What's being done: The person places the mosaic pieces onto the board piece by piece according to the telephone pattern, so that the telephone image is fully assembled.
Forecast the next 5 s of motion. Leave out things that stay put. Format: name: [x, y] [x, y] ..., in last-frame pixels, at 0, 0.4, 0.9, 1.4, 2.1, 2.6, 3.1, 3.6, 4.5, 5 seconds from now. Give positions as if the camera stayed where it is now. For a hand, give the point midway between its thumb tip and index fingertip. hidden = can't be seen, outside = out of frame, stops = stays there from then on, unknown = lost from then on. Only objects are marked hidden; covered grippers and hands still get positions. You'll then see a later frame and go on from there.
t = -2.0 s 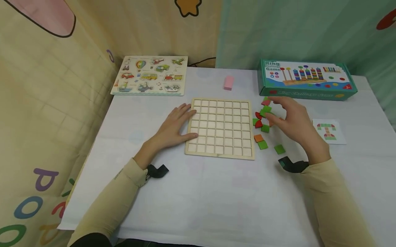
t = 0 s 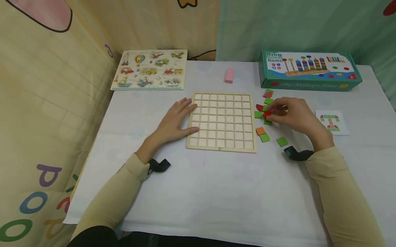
red quarter-circle tile: [267, 115] [243, 100] [210, 98] [209, 102] stops
green square tile: [269, 101] [269, 101] [269, 101] [269, 101] [269, 101] [269, 101] [269, 101] [269, 101] [237, 101] [230, 104]
right hand: [266, 114] [243, 101] [208, 98] [206, 101] [207, 102] [247, 90] [268, 96] [266, 98] [237, 96] [230, 100]

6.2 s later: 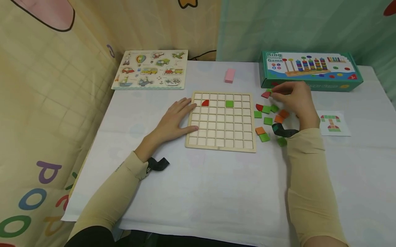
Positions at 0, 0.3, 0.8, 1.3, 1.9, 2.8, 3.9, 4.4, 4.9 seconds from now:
green square tile: [266, 109] [266, 109] [266, 110] [269, 108] [244, 109] [238, 111] stops
red quarter-circle tile: [259, 107] [259, 107] [259, 107] [259, 107] hidden hidden [257, 107] [255, 102] [246, 99]
right hand: [272, 91] [270, 100] [263, 108] [264, 105] [241, 103] [240, 102] [256, 106] [253, 99] [247, 94]

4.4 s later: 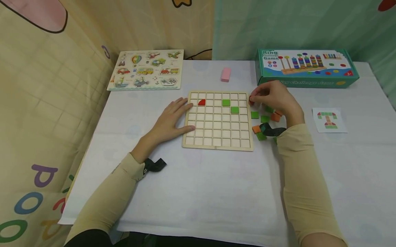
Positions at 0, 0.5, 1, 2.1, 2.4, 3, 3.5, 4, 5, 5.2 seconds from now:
red quarter-circle tile: [252, 100] [242, 97] [237, 99] [235, 103] stops
red quarter-circle tile: [261, 93] [261, 93] [261, 93] [261, 93] [263, 93] [261, 92] [240, 96] [216, 116] [209, 125] [209, 125]
right hand: [249, 98] [243, 93] [239, 95] [256, 90] [266, 86] [261, 91] [241, 92] [216, 112] [213, 115] [230, 103]

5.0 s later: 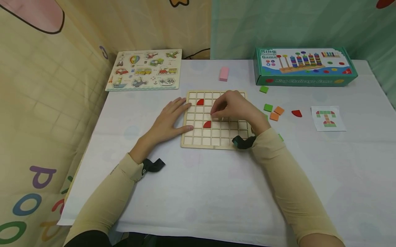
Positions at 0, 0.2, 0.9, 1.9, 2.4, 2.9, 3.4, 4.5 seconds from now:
green square tile: [264, 89] [264, 89] [264, 89] [239, 95] [220, 100] [217, 103] stops
right hand: [211, 115] [228, 102] [265, 87] [241, 92] [219, 96] [215, 101] [229, 95] [249, 98]

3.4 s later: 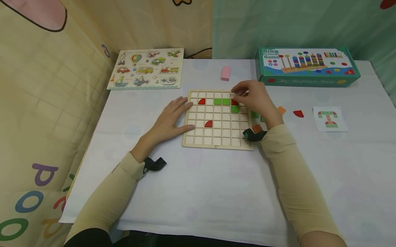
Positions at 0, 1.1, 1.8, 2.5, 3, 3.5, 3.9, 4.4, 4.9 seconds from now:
green square tile: hidden hidden [268, 106] [227, 93] [211, 98] [210, 101] stops
right hand: [231, 95] [251, 98] [267, 107] [228, 91] [210, 94] [207, 101] [219, 99] [251, 107] [254, 114]

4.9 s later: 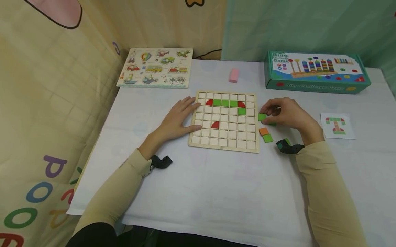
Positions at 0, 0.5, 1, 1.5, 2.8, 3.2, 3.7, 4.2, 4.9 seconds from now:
green square tile: [262, 117] [253, 106] [213, 102] [208, 109] stops
green square tile: [272, 122] [272, 122] [272, 122] [272, 122] [272, 122] [272, 122] [273, 121] [272, 121] [244, 127]
right hand: [261, 117] [253, 103] [213, 98] [206, 107] [237, 109] [269, 116] [272, 121] [270, 121] [245, 124]

